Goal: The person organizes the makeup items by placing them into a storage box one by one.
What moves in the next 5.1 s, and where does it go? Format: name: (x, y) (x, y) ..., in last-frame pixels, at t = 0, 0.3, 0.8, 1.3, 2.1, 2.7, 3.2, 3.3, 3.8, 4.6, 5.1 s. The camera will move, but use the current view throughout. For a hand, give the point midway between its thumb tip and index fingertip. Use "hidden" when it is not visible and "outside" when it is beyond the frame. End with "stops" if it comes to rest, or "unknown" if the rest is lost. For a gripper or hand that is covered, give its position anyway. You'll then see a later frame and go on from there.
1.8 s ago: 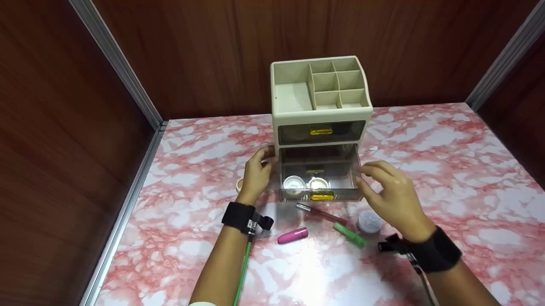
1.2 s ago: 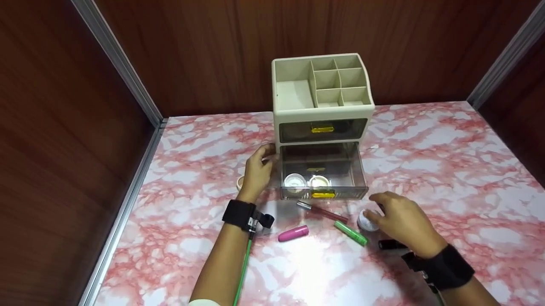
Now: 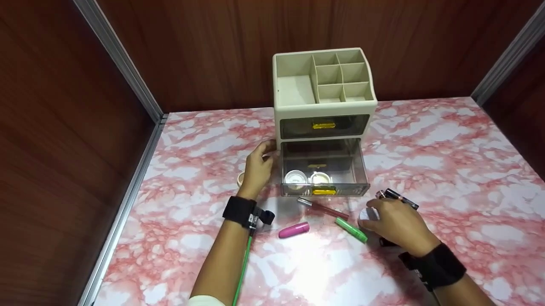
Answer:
round pale lavender jar: (368, 216) (371, 213) (387, 171) (346, 168) (343, 176) (343, 177) stops
small cream concealer pot: (242, 178) (242, 178) (242, 178) (242, 178) (242, 178) (242, 178) (242, 178) (242, 178) (245, 178) (250, 178) (255, 154)
left hand: (283, 145) (283, 145) (283, 144) (283, 144) (283, 144) (283, 145) (284, 145) (284, 145) (270, 147) (254, 177) (266, 151)
right hand: (368, 212) (371, 208) (384, 167) (347, 159) (340, 173) (340, 166) (370, 138) (370, 137) (363, 142) stops

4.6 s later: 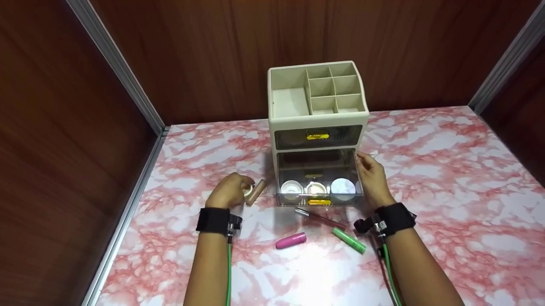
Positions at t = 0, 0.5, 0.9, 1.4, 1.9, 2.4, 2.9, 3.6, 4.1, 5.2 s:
small cream concealer pot: (247, 189) (252, 165) (286, 162) (298, 169) (294, 167) (294, 168) (293, 166) stops
left hand: (251, 188) (262, 162) (292, 157) (303, 165) (303, 167) (306, 168) (301, 173) (303, 175) (297, 175) (276, 204)
right hand: (359, 152) (358, 152) (358, 152) (357, 153) (357, 153) (356, 153) (357, 152) (356, 152) (357, 150) (363, 201)

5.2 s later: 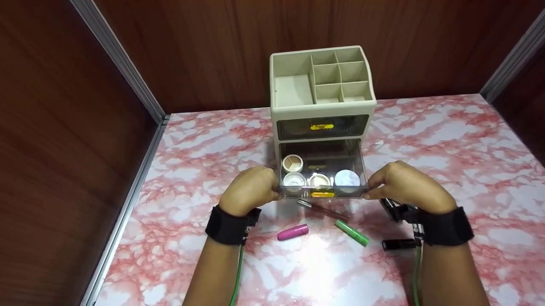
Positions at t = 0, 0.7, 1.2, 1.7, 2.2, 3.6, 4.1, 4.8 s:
clear drawer with gold handle: (322, 173) (322, 167) (321, 159) (321, 153) (319, 152) stops
left hand: (279, 196) (282, 189) (283, 175) (283, 164) (282, 152) (282, 149) (282, 146) (280, 144)
right hand: (369, 193) (367, 182) (364, 168) (363, 153) (361, 145) (356, 153) (325, 166) (325, 172)

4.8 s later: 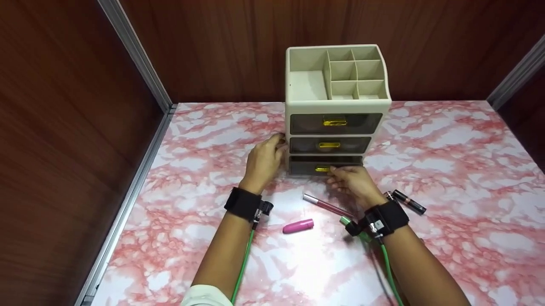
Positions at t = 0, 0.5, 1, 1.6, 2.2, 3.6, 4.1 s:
clear drawer with gold handle: (326, 166) (325, 172) (325, 178) (325, 184) stops
red lip gloss with silver cap: (328, 206) (328, 206) (328, 206) (328, 206) (328, 206) (323, 220) (327, 184)
right hand: (333, 169) (334, 183) (334, 193) (335, 202) (333, 200) (336, 226) (342, 196)

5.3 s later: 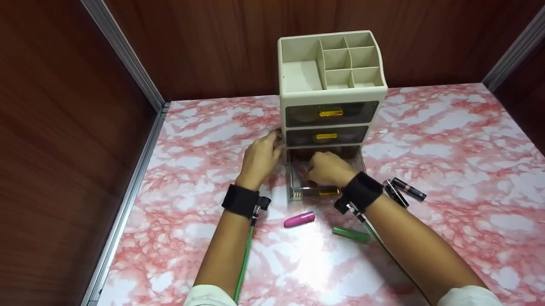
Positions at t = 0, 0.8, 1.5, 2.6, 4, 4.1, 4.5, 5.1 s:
red lip gloss with silver cap: (304, 172) (296, 170) (294, 172) stops
pink lip balm tube: (300, 219) (300, 219) (300, 219) (300, 219) (300, 217) (300, 209) (315, 172) (305, 176)
right hand: (317, 176) (306, 173) (304, 172) (328, 198) (298, 213) (300, 204) (314, 164) (308, 170)

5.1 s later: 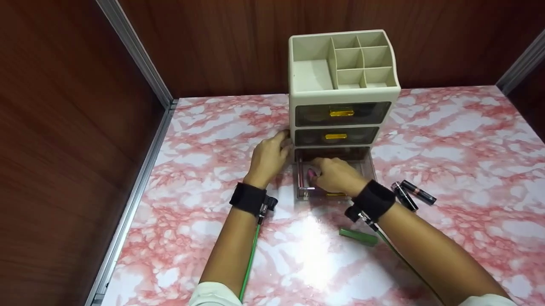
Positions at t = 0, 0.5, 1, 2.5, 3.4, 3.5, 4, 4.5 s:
green lip balm tube: (359, 236) (359, 236) (359, 236) (359, 236) (359, 236) (359, 236) (357, 235) (350, 228)
right hand: (316, 170) (314, 171) (311, 173) (330, 172) (361, 204) (362, 212) (365, 238) (358, 233)

